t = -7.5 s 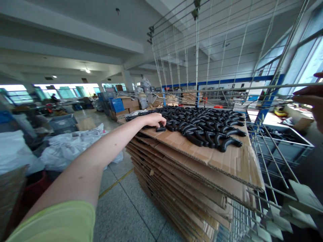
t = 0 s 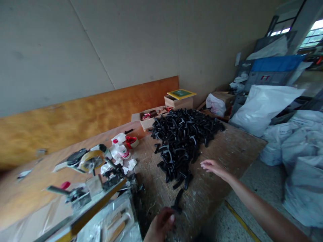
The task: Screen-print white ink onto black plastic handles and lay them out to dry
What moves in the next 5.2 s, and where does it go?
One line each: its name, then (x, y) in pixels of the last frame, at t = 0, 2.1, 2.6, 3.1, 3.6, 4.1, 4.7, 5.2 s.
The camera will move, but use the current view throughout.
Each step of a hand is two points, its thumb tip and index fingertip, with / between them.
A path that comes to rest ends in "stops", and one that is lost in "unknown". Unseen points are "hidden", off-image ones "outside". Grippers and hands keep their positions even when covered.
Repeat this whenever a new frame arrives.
heap of black plastic handles: (183, 138) (189, 141) (183, 143) (182, 145) (184, 146) (179, 147) (176, 143) (176, 147)
left hand: (176, 211)/(177, 211) (192, 121)/(189, 121) (180, 128)/(178, 125) (169, 143)/(164, 141) (203, 174)/(197, 162) (188, 176)/(182, 169) (184, 178)/(180, 168) (177, 200)/(175, 191)
right hand: (202, 167)/(201, 166) (201, 120)/(197, 124) (189, 128)/(186, 129) (177, 140)/(172, 134) (224, 147)/(221, 139) (205, 159)/(202, 147) (198, 152)/(197, 153) (210, 176)/(207, 168)

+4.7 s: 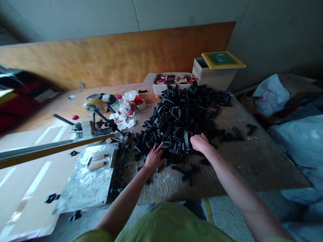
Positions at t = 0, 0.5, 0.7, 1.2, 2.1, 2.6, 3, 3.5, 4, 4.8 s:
single black plastic handle: hidden (182, 182) (182, 182) (185, 181) (78, 164) (77, 166) hidden hidden hidden hidden
yellow-edged printing screen: (53, 148) (53, 148) (53, 148) (53, 148) (53, 148) (65, 143) (55, 164) (90, 174) (91, 174) (65, 176)
small ink squeegee: hidden hidden hidden hidden (36, 138) (36, 138) (36, 138) (69, 146) (61, 169) (78, 136)
left hand: (165, 159)/(166, 149) (146, 174)/(149, 166) (144, 185)/(147, 176) (126, 206)/(131, 199) (28, 192)/(39, 188) outside outside (47, 182)/(61, 172) (49, 181)/(63, 172) outside/(25, 169)
right hand: (193, 145)/(192, 144) (191, 174)/(193, 165) (184, 177)/(186, 169) (189, 186)/(189, 179) (84, 158)/(94, 158) (77, 173)/(77, 164) (102, 157)/(102, 153) (85, 147)/(86, 143) (75, 168)/(75, 169) (84, 134)/(84, 126)

